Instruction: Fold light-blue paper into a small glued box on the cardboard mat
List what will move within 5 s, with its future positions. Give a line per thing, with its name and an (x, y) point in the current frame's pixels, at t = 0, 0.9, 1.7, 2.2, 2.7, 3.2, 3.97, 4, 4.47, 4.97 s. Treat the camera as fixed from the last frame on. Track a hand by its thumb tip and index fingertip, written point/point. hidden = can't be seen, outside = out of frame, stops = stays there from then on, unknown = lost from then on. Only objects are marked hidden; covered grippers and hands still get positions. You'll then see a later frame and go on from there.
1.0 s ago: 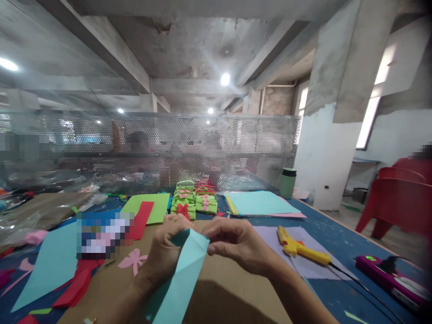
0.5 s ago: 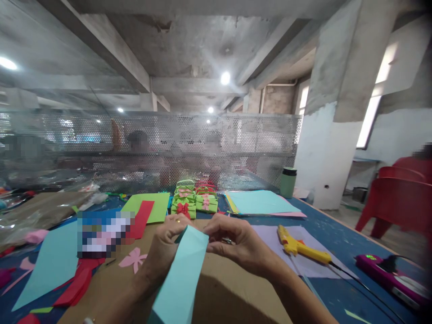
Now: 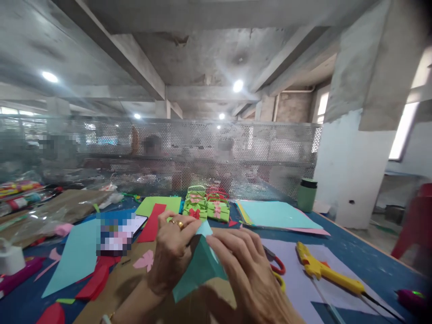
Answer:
light-blue folded paper box: (200, 261) (206, 275) (206, 288) (206, 288) (207, 293) (206, 295) (212, 317) (213, 318) outside (206, 261)
left hand: (198, 228)/(206, 227) (212, 237)/(218, 240) (219, 250)/(221, 241) (217, 246)/(218, 246) (215, 244)/(223, 244) (208, 242)/(215, 246) (208, 256)/(217, 238) (209, 256)/(218, 235) (219, 277)/(228, 236) (189, 211)/(193, 219)
right hand: (209, 278)/(206, 241) (219, 241)/(226, 250) (214, 249)/(221, 254) (214, 248)/(220, 254) (221, 235)/(222, 242) (219, 240)/(226, 250) (221, 253)/(214, 246) (222, 254)/(215, 248) (229, 268)/(227, 277) (232, 235)/(232, 242)

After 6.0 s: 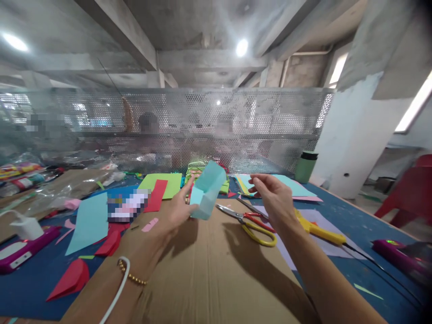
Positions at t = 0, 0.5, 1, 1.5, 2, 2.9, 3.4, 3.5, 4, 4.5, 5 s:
light-blue folded paper box: (207, 190) (204, 186) (217, 182) (215, 188) (212, 190) (215, 199) (224, 230) stops
left hand: (201, 209)/(198, 183) (207, 199)/(210, 201) (218, 201)/(221, 210) (216, 203)/(219, 210) (219, 200)/(217, 209) (224, 209)/(222, 217) (229, 236)/(223, 248) (229, 235)/(223, 247) (227, 238)/(222, 246) (228, 231)/(229, 228) (228, 230)/(221, 241)
right hand: (251, 178)/(248, 179) (217, 209)/(220, 207) (222, 202)/(231, 204) (222, 206)/(227, 206) (220, 208)/(224, 206) (230, 198)/(222, 189) (222, 215)/(219, 221) stops

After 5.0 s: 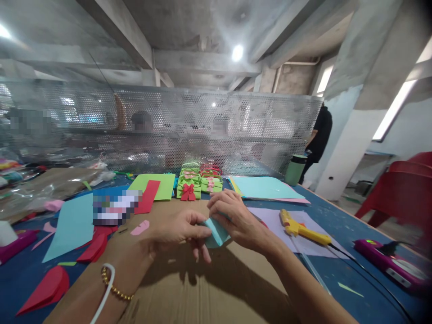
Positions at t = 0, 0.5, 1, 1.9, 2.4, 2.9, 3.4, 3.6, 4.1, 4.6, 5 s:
light-blue folded paper box: (216, 233) (217, 237) (214, 201) (202, 206) (207, 198) (207, 196) (209, 195) (209, 194) (209, 195) (210, 194) (210, 191)
left hand: (220, 232)/(213, 243) (218, 225)/(213, 232) (206, 200)/(199, 209) (203, 196)/(198, 206) (204, 194)/(196, 203) stops
right hand: (214, 214)/(212, 221) (216, 212)/(212, 218) (229, 193)/(225, 194) (212, 214)/(213, 212) (213, 212)/(218, 214) (213, 209)/(212, 215) (214, 208)/(212, 213) (215, 209)/(214, 216) stops

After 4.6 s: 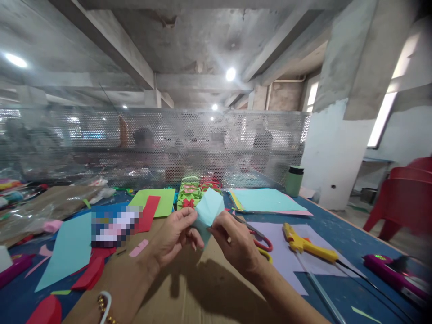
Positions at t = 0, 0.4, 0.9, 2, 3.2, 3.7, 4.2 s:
light-blue folded paper box: (209, 211) (209, 207) (207, 206) (197, 205) (203, 209) (211, 215) (200, 229)
left hand: (202, 212)/(196, 221) (200, 211)/(196, 218) (202, 213)/(201, 219) (206, 230)/(211, 219) (196, 214)/(193, 217) (201, 221)/(200, 224) unknown
right hand: (214, 227)/(217, 235) (213, 229)/(215, 236) (209, 223)/(215, 242) (209, 218)/(209, 239) (216, 221)/(220, 236) (217, 229)/(219, 233) (214, 227)/(220, 223)

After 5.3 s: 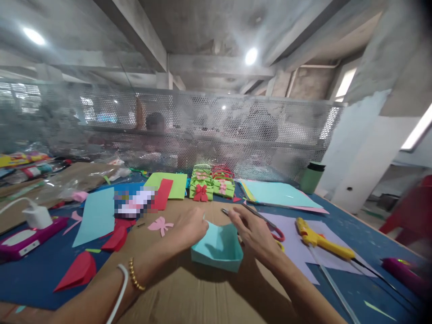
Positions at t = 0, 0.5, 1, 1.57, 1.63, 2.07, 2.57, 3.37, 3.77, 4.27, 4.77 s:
light-blue folded paper box: (218, 248) (221, 255) (220, 257) (220, 255) (220, 255) (223, 254) (224, 256) (222, 255) (221, 255) (223, 258) (218, 276)
left hand: (202, 223)/(203, 226) (211, 217)/(207, 234) (215, 231)/(199, 250) (216, 228)/(205, 247) (215, 229)/(204, 247) (215, 230)/(195, 244) (217, 229)/(198, 247) (204, 236)/(201, 234) (203, 235)/(204, 235) (210, 231)/(207, 235) (210, 238)/(208, 245)
right hand: (229, 212)/(227, 214) (228, 218)/(224, 224) (226, 240)/(222, 241) (227, 236)/(225, 236) (227, 236)/(226, 236) (228, 234)/(228, 236) (226, 235)/(217, 229) (219, 239)/(218, 239) (223, 240)/(214, 238) (219, 232)/(216, 233) (215, 233)/(215, 236)

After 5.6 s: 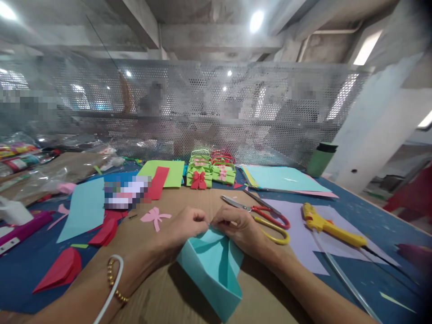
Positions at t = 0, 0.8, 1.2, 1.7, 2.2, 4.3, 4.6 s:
light-blue folded paper box: (213, 270) (213, 270) (213, 269) (214, 271) (212, 272) (221, 248) (221, 247)
left hand: (205, 229)/(207, 232) (207, 225)/(206, 231) (206, 224)/(206, 233) (208, 226)/(206, 236) (210, 225)/(207, 232) (203, 220)/(204, 216) (203, 219)/(207, 212)
right hand: (217, 225)/(212, 230) (219, 226)/(212, 231) (216, 221)/(214, 229) (219, 227)/(217, 231) (218, 229)/(216, 232) (225, 209)/(230, 215) unknown

